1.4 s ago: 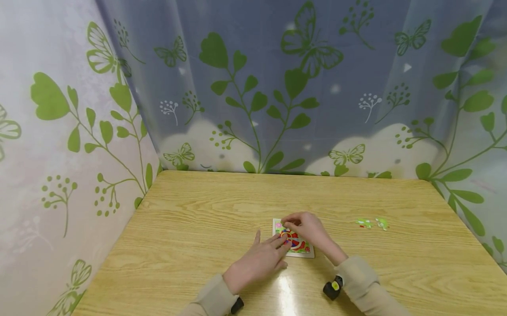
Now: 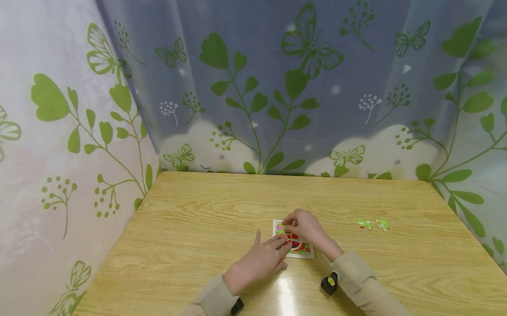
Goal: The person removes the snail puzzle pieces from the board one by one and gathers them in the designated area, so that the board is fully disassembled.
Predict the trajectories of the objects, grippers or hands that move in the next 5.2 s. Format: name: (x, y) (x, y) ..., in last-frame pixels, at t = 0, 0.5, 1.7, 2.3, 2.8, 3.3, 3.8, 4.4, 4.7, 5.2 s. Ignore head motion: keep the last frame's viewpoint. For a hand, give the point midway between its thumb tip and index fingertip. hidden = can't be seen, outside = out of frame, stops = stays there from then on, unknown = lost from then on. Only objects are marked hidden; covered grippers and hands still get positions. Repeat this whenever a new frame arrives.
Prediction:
green puzzle piece with pink flower: (280, 226) (281, 227) (288, 223) (298, 220) (308, 218) (321, 216) (338, 213) (343, 218) (342, 220) (342, 224)
right hand: (282, 223) (281, 220) (287, 211) (296, 212) (305, 211) (319, 208) (334, 206) (339, 214) (338, 216) (338, 210)

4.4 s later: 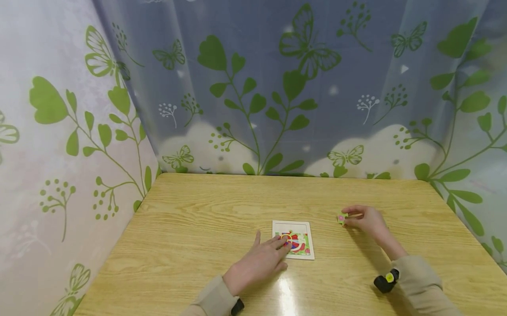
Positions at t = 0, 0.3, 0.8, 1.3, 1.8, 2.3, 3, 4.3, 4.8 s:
right hand: (339, 214) (337, 216) (337, 210) (331, 208) (313, 214) (304, 221) (302, 224) stops

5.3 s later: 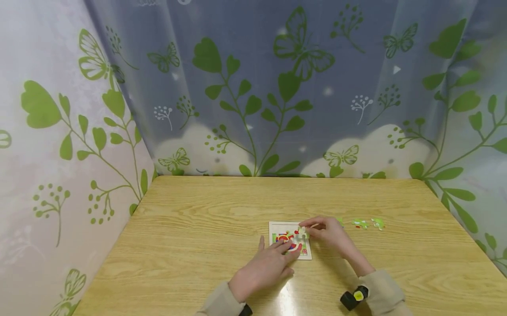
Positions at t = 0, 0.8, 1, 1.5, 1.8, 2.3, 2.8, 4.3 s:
pale green puzzle piece with red tab: (301, 234) (329, 226) (341, 226) (365, 225) (375, 225) (384, 231) (384, 238) hidden
right hand: (301, 224) (327, 217) (338, 216) (362, 216) (371, 217) (379, 222) (377, 229) (346, 211)

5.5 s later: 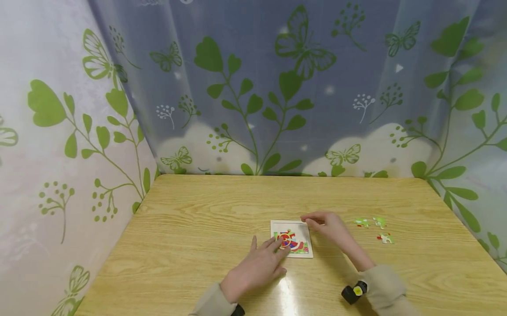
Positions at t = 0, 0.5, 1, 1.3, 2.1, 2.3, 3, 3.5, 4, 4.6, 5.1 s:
red and yellow striped puzzle piece: (289, 237) (289, 237) (289, 237) (289, 237) (289, 237) (289, 237) (290, 236) (296, 228) (302, 228) (326, 230) (351, 231)
right hand: (301, 216) (290, 221) (288, 223) (288, 222) (287, 226) (286, 229) (287, 228) (294, 218) (299, 217) (321, 219) (345, 221)

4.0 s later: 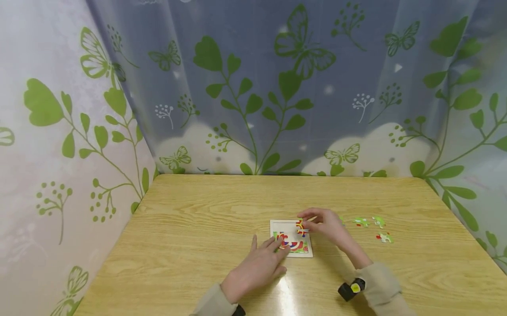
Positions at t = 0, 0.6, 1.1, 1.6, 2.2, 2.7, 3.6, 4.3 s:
red and yellow striped puzzle piece: (302, 227) (325, 229) (351, 231) (364, 234) stops
right hand: (299, 217) (320, 218) (344, 220) (357, 225) (356, 226) (354, 217) (322, 213) (291, 217)

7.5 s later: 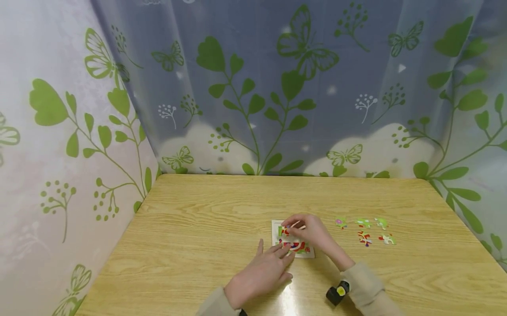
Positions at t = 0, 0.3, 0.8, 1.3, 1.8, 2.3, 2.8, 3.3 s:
green-edged puzzle piece with red patch: (284, 232) (291, 224) (306, 224) (330, 227) (343, 234) stops
right hand: (284, 224) (290, 217) (304, 216) (327, 219) (339, 227) (338, 228) (331, 218) (320, 219)

